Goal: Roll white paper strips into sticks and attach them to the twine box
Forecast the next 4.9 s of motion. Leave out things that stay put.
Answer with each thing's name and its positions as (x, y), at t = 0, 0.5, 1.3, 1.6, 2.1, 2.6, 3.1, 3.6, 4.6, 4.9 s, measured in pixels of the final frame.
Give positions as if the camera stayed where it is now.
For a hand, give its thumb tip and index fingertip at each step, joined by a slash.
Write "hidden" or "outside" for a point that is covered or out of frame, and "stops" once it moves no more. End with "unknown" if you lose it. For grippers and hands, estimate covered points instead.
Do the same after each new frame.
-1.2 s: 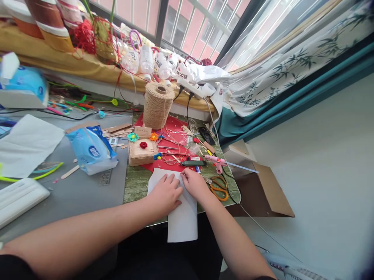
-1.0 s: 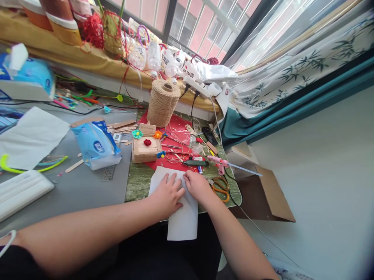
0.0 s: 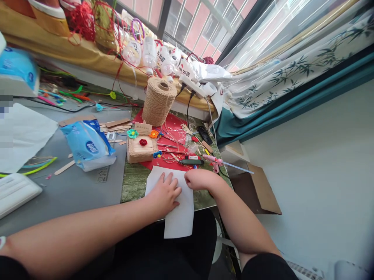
small rolled white paper strip: (186, 178) (183, 178) (179, 169) (181, 174) (186, 180) (178, 175) (176, 173) (185, 168) (183, 180) (184, 173)
right hand: (190, 184)/(189, 186) (186, 181)/(185, 182) (181, 170)/(180, 168) (182, 175)/(181, 174) (189, 183)/(186, 185) (177, 174)/(179, 177) (176, 173)/(178, 178) (184, 171)/(189, 176) (183, 180)/(189, 182) (189, 166)/(186, 172)

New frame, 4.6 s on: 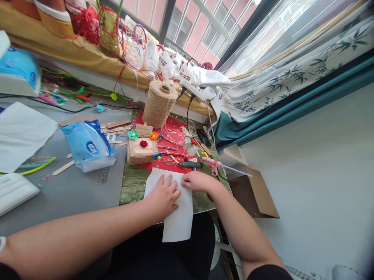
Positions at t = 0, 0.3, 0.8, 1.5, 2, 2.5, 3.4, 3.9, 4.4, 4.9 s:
small rolled white paper strip: (182, 181) (184, 174) (178, 173) (186, 173) (188, 184) (189, 184) (190, 190) (182, 181) (182, 181) (187, 177)
left hand: (179, 206)/(178, 191) (179, 206)/(178, 191) (179, 206)/(178, 191) (180, 204)/(177, 191) (187, 189)/(186, 184) (187, 185)/(185, 178) (188, 190)/(189, 189) (176, 197)/(179, 186) stops
right hand: (182, 182)/(189, 184) (188, 167)/(186, 173) (179, 173)/(179, 179) (188, 163)/(187, 172) (192, 177)/(188, 184) (194, 185)/(186, 186) (192, 191)/(188, 191) (184, 182)/(180, 181) (183, 182)/(181, 185) (187, 179)/(185, 181)

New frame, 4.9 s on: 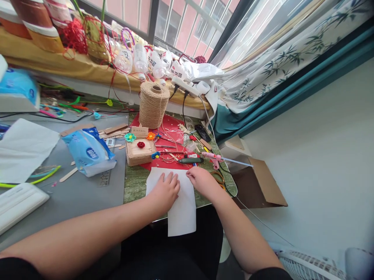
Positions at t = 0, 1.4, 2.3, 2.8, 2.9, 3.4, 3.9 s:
small rolled white paper strip: (187, 173) (181, 174) (178, 174) (180, 171) (181, 173) (184, 178) (179, 173)

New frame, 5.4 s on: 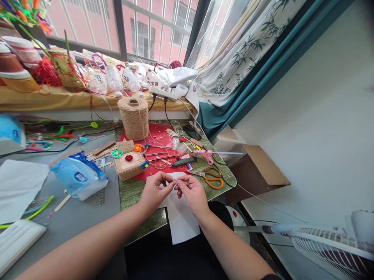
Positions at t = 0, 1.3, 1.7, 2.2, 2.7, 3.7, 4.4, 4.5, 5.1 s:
left hand: (175, 182)/(172, 181) (173, 201)/(175, 187) (172, 202)/(175, 189) (178, 188)/(175, 183) (173, 181)/(174, 179) (174, 181)/(173, 181) (174, 182)/(173, 181) (174, 183)/(173, 181) (174, 181)/(174, 178)
right hand: (179, 180)/(179, 180) (178, 180)/(176, 183) (184, 185)/(183, 187) (180, 178)/(180, 179) (178, 183)/(177, 182) (179, 178)/(181, 174) (180, 174)/(183, 178) stops

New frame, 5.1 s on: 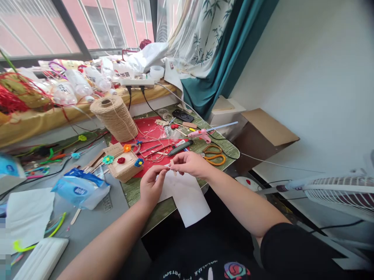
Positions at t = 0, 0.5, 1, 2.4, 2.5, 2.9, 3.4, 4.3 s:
small rolled white paper strip: (168, 166) (170, 169) (170, 170) (172, 173) (173, 173) (173, 173) (174, 167) (175, 174)
left hand: (166, 172)/(167, 168) (178, 180)/(171, 164) (179, 180)/(167, 171) (173, 175)/(171, 167) (174, 176)/(168, 164) (172, 174)/(170, 172) (181, 191)/(181, 188) (180, 191)/(179, 188)
right hand: (172, 167)/(174, 168) (171, 173)/(171, 173) (173, 176)/(172, 176) (173, 174)/(174, 176) (173, 174)/(174, 176) (175, 174)/(172, 173) (176, 167)/(171, 167) (175, 173)/(176, 176)

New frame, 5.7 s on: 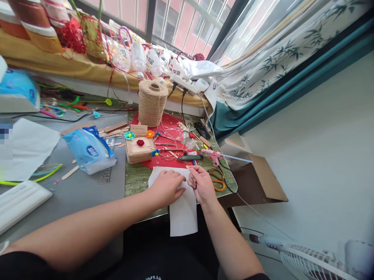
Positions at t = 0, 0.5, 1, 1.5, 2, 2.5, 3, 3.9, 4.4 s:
left hand: (184, 190)/(184, 184) (184, 174)/(183, 170) (185, 177)/(185, 172) (188, 184)/(185, 182) (185, 177)/(185, 176) (188, 180)/(186, 179) (188, 179)/(183, 176) (186, 179)/(184, 178) (184, 178)/(183, 177)
right hand: (191, 169)/(190, 170) (190, 173)/(188, 172) (189, 174)/(187, 175) (192, 178)/(191, 182) (199, 175)/(196, 175) (194, 180)/(191, 178) (194, 180)/(190, 178) (190, 180)/(190, 181) (188, 179)/(189, 180)

